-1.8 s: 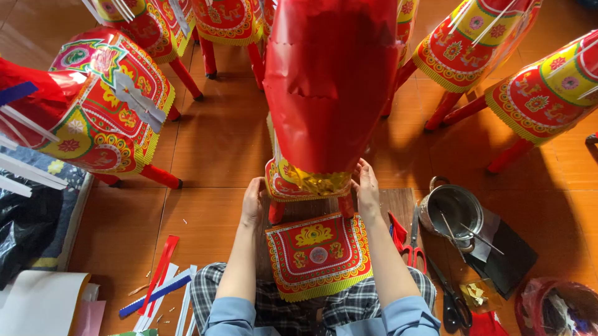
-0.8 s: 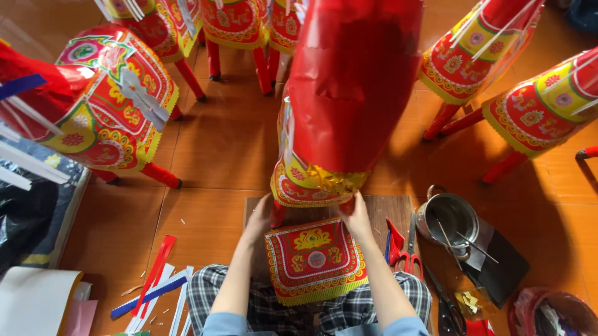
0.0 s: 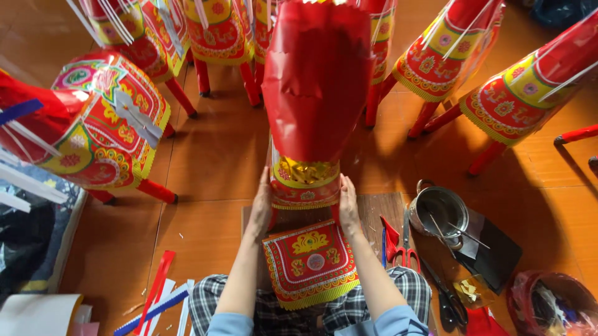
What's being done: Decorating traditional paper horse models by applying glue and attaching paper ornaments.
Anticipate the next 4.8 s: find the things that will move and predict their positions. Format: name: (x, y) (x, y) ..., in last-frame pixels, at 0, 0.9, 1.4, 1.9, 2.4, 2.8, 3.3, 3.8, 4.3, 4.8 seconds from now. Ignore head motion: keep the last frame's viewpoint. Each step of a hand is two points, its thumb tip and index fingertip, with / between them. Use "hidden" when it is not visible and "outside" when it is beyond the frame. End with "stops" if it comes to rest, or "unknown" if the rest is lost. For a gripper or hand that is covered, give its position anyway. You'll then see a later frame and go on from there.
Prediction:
dark-handled glue brush: (439, 231) (439, 231) (439, 231) (445, 240) (438, 244) (427, 226) (422, 134) (409, 104) (406, 124) (374, 49)
left hand: (265, 181)/(267, 165) (265, 211)/(263, 198) (249, 268)/(253, 263) (267, 198)/(266, 202) (274, 198)/(271, 197) (256, 199)/(254, 193) (295, 130)/(261, 98) (316, 141)/(276, 96) (316, 139)/(281, 97) (312, 148)/(306, 115)
right hand: (346, 184)/(341, 172) (350, 144)/(375, 101) (366, 175)/(383, 139) (437, 258)/(454, 254) (450, 261)/(445, 247) (434, 252)/(428, 246) (444, 188)/(439, 173) (454, 155)/(444, 143) (451, 149)/(434, 142) (470, 63)/(462, 65)

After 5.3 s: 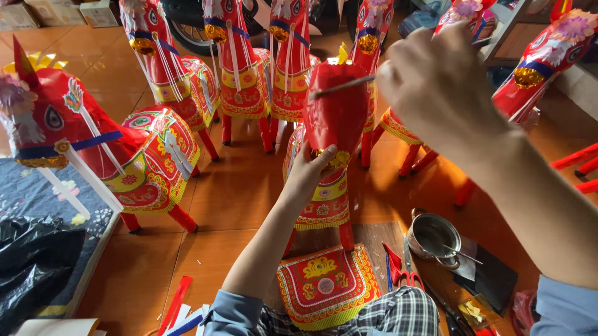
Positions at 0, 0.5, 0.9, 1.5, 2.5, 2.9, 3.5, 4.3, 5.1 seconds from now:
red paper horse with undecorated face: (325, 157) (321, 160) (326, 157) (326, 156) (327, 156) (327, 153) (329, 155) (310, 167) (338, 175)
dark-handled glue brush: (369, 79) (346, 126) (416, 141) (372, 176) (369, 196) (378, 179) (365, 164) (419, 254) (256, 100)
left hand: (333, 147)/(329, 137) (331, 151)/(328, 142) (328, 152)/(327, 145) (320, 130)/(328, 132) (307, 142)/(319, 126) (329, 151)/(321, 139) (324, 147)/(319, 137) (279, 221)/(274, 205) (285, 260)/(279, 243)
right hand: (391, 64)/(395, 70) (373, 113)/(372, 118) (468, 156)/(449, 130) (377, 194)/(371, 188) (363, 234)/(348, 227) (367, 219)/(362, 209) (364, 192)/(359, 187) (422, 268)/(417, 265) (292, 83)/(289, 91)

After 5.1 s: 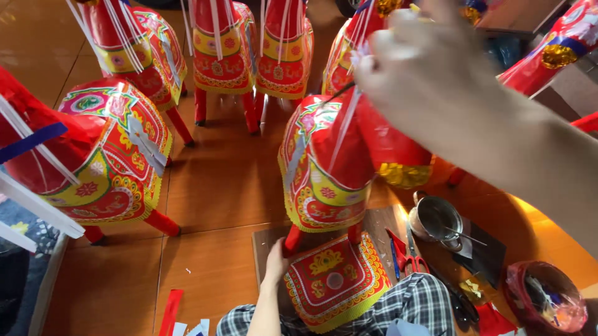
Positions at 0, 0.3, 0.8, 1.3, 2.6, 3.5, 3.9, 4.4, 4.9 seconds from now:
red paper horse with undecorated face: (348, 159) (352, 155) (349, 156) (339, 148) (328, 155) stops
dark-handled glue brush: (342, 91) (351, 24) (341, 103) hidden (463, 174) (406, 250) (407, 252) (428, 244) (451, 236)
blue serrated paper strip: outside outside outside outside outside outside outside outside (339, 260)
left hand: (297, 255)/(287, 237) (294, 254)/(289, 238) (288, 256)/(286, 238) (301, 248)/(288, 228) (281, 257)/(273, 251) outside outside (183, 335)/outside (286, 325)/(290, 325)
right hand: (386, 64)/(382, 76) (349, 92)/(348, 96) (352, 86)/(351, 91) (519, 140)/(507, 125) (480, 200)/(470, 192) (397, 259)/(403, 267) (400, 268)/(405, 274) (334, 281)/(328, 278) (421, 212)/(420, 211)

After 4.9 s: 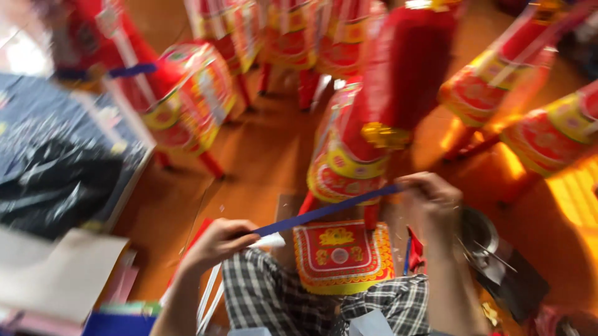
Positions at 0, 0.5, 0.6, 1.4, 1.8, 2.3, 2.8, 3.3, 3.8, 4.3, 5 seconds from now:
red paper horse with undecorated face: (369, 121) (369, 121) (369, 121) (369, 121) (353, 133) (352, 131) (356, 130) (350, 137) (340, 143) (337, 133) (341, 134)
blue serrated paper strip: (322, 211) (385, 132) (388, 127) (362, 134) (359, 136) (359, 131) (363, 129) (357, 136) (339, 139) (325, 135) (346, 134)
left hand: (258, 239)/(261, 240) (236, 99)/(241, 103) (242, 91)/(244, 95) (341, 90)/(339, 90) (351, 93)/(351, 89) (338, 94)/(340, 82) (343, 101)/(355, 93) (338, 111)/(351, 105) (335, 112)/(348, 109) (333, 112)/(345, 109) (340, 110)/(349, 104)
right hand: (406, 184)/(403, 181) (587, 159)/(585, 162) (579, 153)/(576, 159) (417, 101)/(414, 99) (400, 92)/(398, 96) (399, 96)/(402, 92) (411, 109)/(390, 95) (416, 111)/(400, 99) (415, 159)/(414, 153) (430, 181)/(436, 176) (387, 99)/(388, 97)

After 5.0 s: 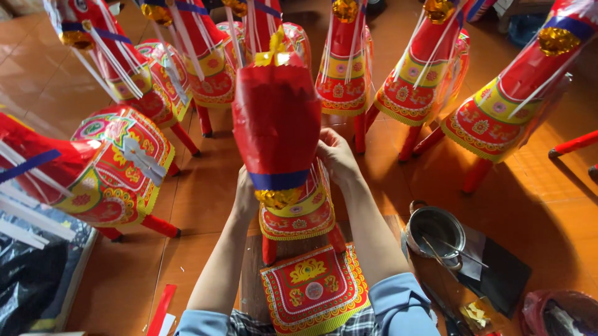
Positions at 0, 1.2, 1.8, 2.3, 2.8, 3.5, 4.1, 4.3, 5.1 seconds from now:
white paper tassel strip: hidden outside outside outside outside (302, 296) (407, 253) (404, 261) (336, 260)
white paper tassel strip: hidden outside outside outside outside outside (290, 277) (296, 286) (309, 283)
left hand: (261, 159)/(271, 149) outside (187, 319)/(185, 320) (202, 335)/outside outside (281, 293)/(273, 277) (288, 275)/(286, 273) (291, 281)/(290, 281) (321, 270)/(323, 256)
right hand: (306, 138)/(309, 134) (359, 275)/(355, 275) (314, 299)/(314, 296) (314, 298)/(313, 295) (286, 309)/(282, 302) (296, 275)/(298, 270) (417, 229)/(415, 229) (417, 232)/(412, 230) (346, 251)/(342, 247)

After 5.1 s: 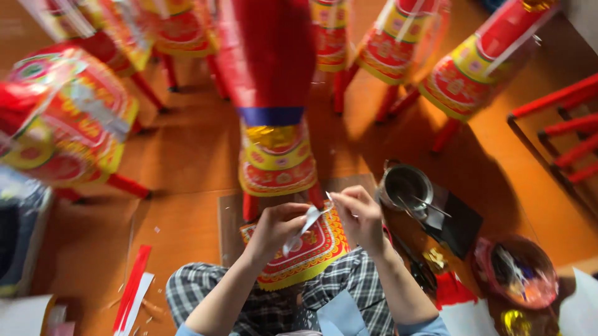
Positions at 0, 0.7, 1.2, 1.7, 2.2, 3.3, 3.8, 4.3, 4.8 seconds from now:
white paper tassel strip: (322, 211) (310, 216) (306, 149) (301, 153) (297, 159) (289, 163) (289, 163) hidden hidden
white paper tassel strip: (299, 231) (264, 240) (231, 150) (236, 151) (241, 162) hidden (203, 185) hidden hidden
left hand: (308, 220)/(310, 207) (278, 222)/(279, 205) (224, 136)/(216, 106) (230, 136)/(224, 105) (228, 137)/(224, 107) (196, 147)/(192, 133) (265, 250)/(269, 247) (289, 253)/(293, 250) (352, 270)/(354, 265)
right hand: (333, 201)/(330, 197) (318, 201)/(310, 196) (312, 130)/(312, 107) (306, 132)/(297, 110) (303, 119)/(302, 107) (362, 176)/(353, 169) (452, 307)/(449, 310) (440, 324)/(438, 317) outside

